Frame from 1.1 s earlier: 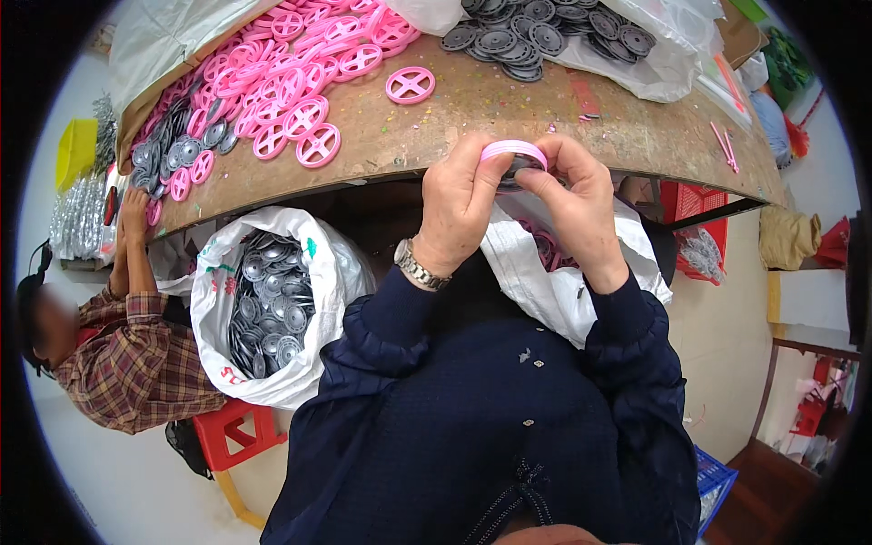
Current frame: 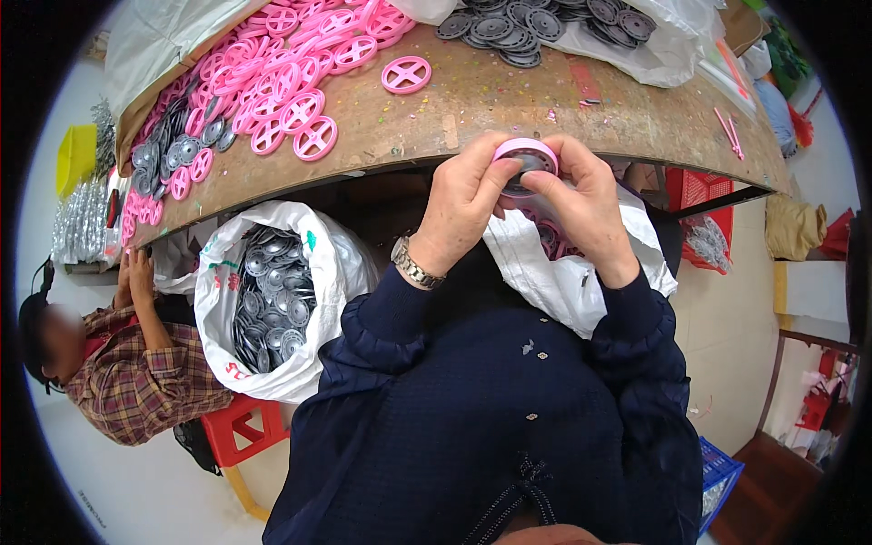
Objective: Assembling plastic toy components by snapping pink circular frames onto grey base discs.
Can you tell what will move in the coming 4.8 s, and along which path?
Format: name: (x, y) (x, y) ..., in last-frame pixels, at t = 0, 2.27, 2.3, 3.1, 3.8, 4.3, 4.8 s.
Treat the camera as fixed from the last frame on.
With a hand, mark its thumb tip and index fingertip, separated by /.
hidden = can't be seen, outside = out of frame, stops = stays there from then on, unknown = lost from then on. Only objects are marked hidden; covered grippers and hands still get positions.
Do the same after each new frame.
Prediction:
pink spoked frame: (406, 75) (460, 98) (463, 103) (505, 127) (519, 136) (528, 150) (584, 219)
grey base disc: hidden (517, 68) (519, 72) (507, 136) (518, 144) (527, 157) (581, 226)
left hand: (507, 160)/(515, 148) (448, 100)/(447, 78) (466, 111)/(445, 77) (496, 142)/(497, 120) (520, 159)/(513, 123) (527, 173)/(523, 131) (359, 132)/(307, 103)
right hand: (526, 180)/(526, 158) (531, 68)/(517, 68) (535, 71)/(520, 71) (523, 138)/(514, 112) (532, 147)/(526, 129) (532, 153)/(529, 146) (588, 220)/(593, 210)

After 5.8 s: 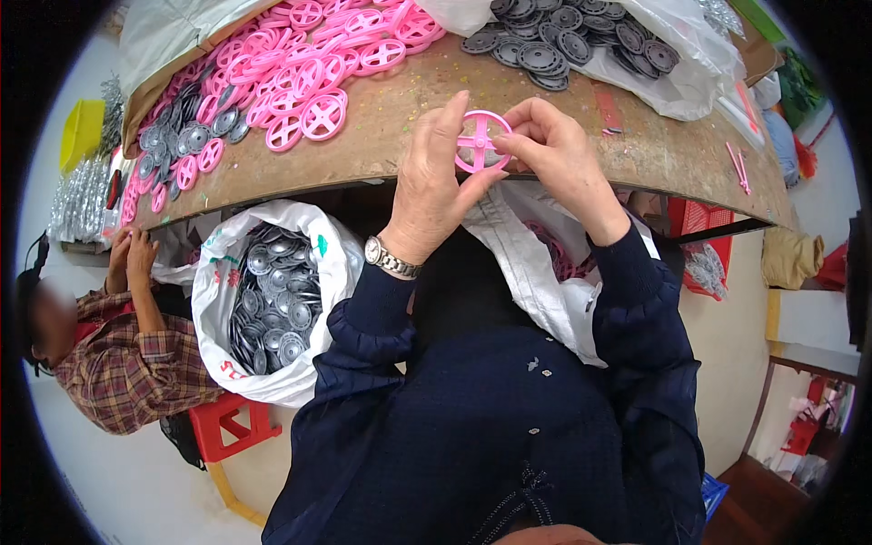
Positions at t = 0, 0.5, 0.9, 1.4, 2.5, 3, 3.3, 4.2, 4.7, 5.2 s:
pink spoked frame: (481, 142) (476, 139) (466, 125) (460, 121) (509, 151) (521, 171) (525, 168) (580, 217) hidden hidden
grey base disc: hidden hidden hidden (529, 63) (507, 157) (518, 178) (521, 168) (572, 216) hidden hidden
left hand: (497, 173)/(457, 93) (455, 124)/(471, 120) (451, 120)/(455, 112) (447, 119)/(449, 112) (495, 161)/(499, 137) (510, 166)/(512, 159) (519, 183)/(516, 141) (552, 201)/(549, 161) (482, 60)/(477, 55) (463, 55)/(462, 48)
right hand: (498, 138)/(500, 131) (511, 123)/(498, 106) (527, 61)/(550, 44) (528, 62)/(546, 46) (522, 153)/(523, 139) (529, 172)/(526, 165) (533, 174)/(525, 156) (589, 230)/(581, 199) (597, 270)/(594, 247) (581, 249)/(573, 230)

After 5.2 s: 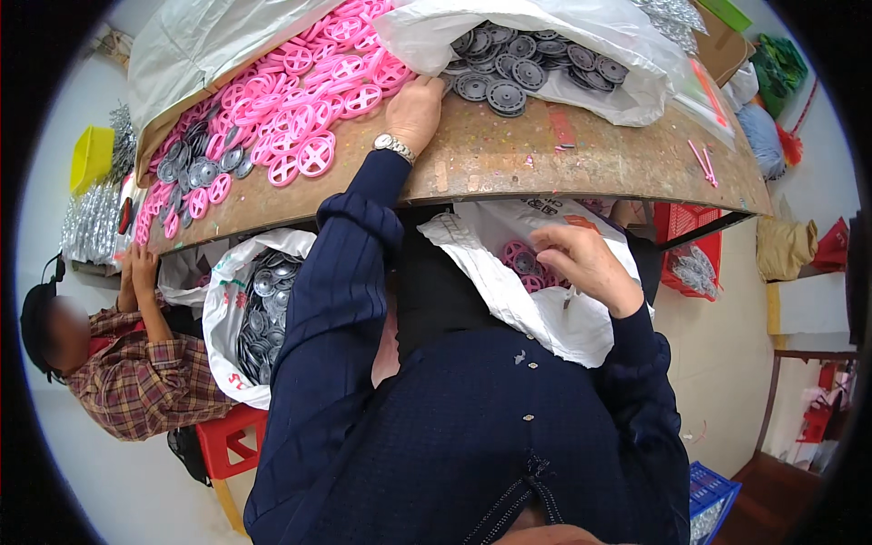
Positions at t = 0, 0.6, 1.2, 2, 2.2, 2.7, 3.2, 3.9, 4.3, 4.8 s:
grey base disc: (444, 83) (483, 144) (484, 170) (488, 184) (480, 190) (469, 158) (478, 168) (484, 181) (486, 185) (490, 192)
pink spoked frame: (316, 155) (316, 155) (316, 155) (317, 153) (318, 154) (431, 170) (462, 170) (484, 175) (486, 178) (491, 185)
left hand: (438, 91)/(437, 85) (448, 144)/(460, 144) (464, 172)/(469, 173) (348, 153)/(300, 146) (341, 158)/(301, 155) (447, 193)/(418, 133) (480, 194)/(457, 149) (481, 195)/(479, 163) (480, 195)/(481, 168) (481, 185)/(486, 181)
right hand: (546, 256)/(538, 240) (537, 172)/(527, 133) (517, 171)/(501, 151) (502, 186)/(499, 184) (496, 190)/(493, 189) (485, 161)/(485, 159) (492, 162)/(492, 151) (501, 180)/(495, 160) (498, 191)/(491, 173) (500, 193)/(493, 183)

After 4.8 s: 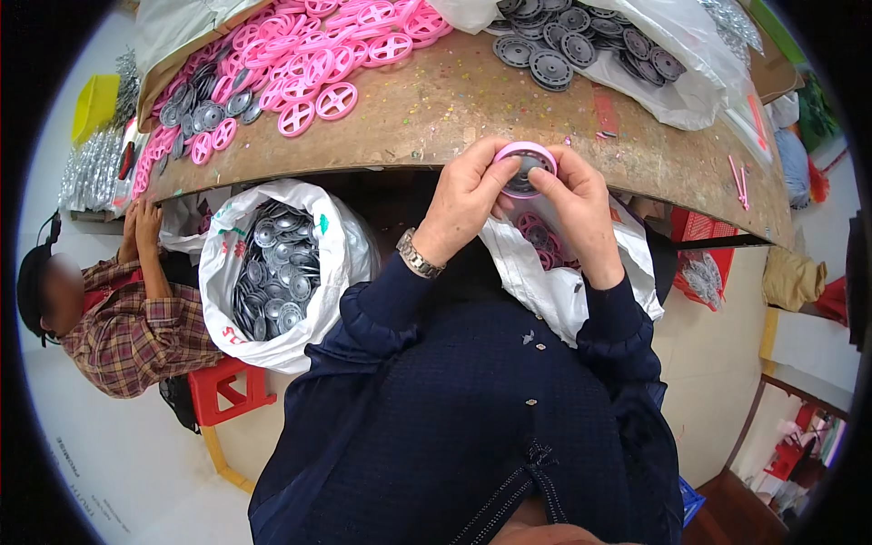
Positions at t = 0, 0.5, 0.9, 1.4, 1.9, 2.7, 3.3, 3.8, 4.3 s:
grey base disc: (523, 173) (525, 191) (561, 234) hidden hidden hidden hidden hidden hidden
pink spoked frame: (525, 165) (527, 173) (561, 228) hidden hidden hidden hidden hidden hidden
pink spoked frame: (337, 101) (337, 101) (337, 101) (338, 96) (407, 108) (477, 108) (520, 133) (523, 141) (520, 152)
grey base disc: (550, 68) (550, 68) (550, 68) (550, 68) (548, 67) (520, 104) (520, 139) (523, 155) (519, 172)
left hand: (513, 161)/(519, 157) (520, 172)/(518, 172) (437, 125)/(414, 98) (348, 105)/(336, 100) (379, 109)/(387, 109) (460, 106)/(468, 103) (500, 140)/(510, 125) (510, 148)/(516, 141) (512, 150)/(515, 156)
right hand: (532, 173)/(525, 160) (535, 174)/(526, 177) (566, 223)/(568, 211) (583, 186)/(583, 174) (551, 78)/(566, 53) (532, 104)/(524, 97) (532, 137)/(528, 125) (533, 157)/(531, 140) (527, 162)/(525, 156)

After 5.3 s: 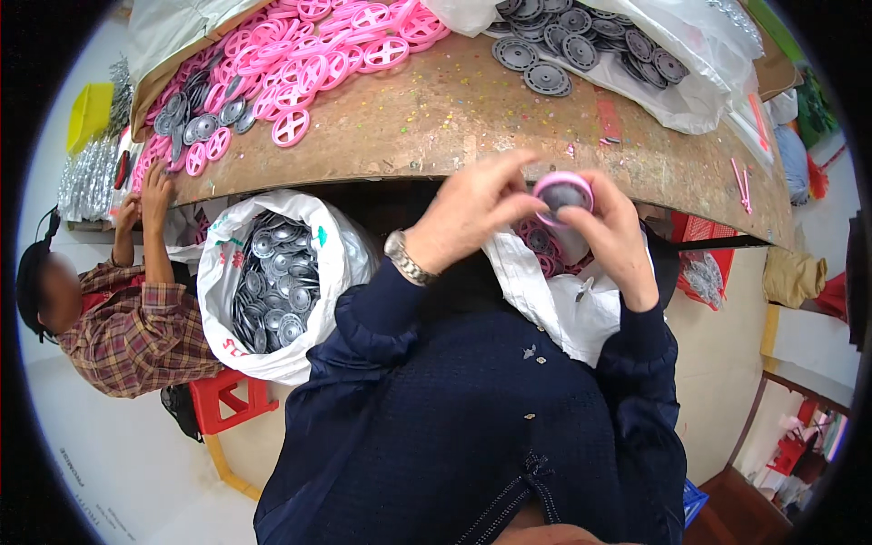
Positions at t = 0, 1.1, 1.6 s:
pink spoked frame: (384, 52) (432, 103) (444, 105)
left hand: (534, 199)/(527, 160) (428, 124)/(420, 95) (465, 126)/(437, 73)
right hand: (566, 212)/(566, 185) (544, 84)/(558, 60) (546, 83)/(555, 77)

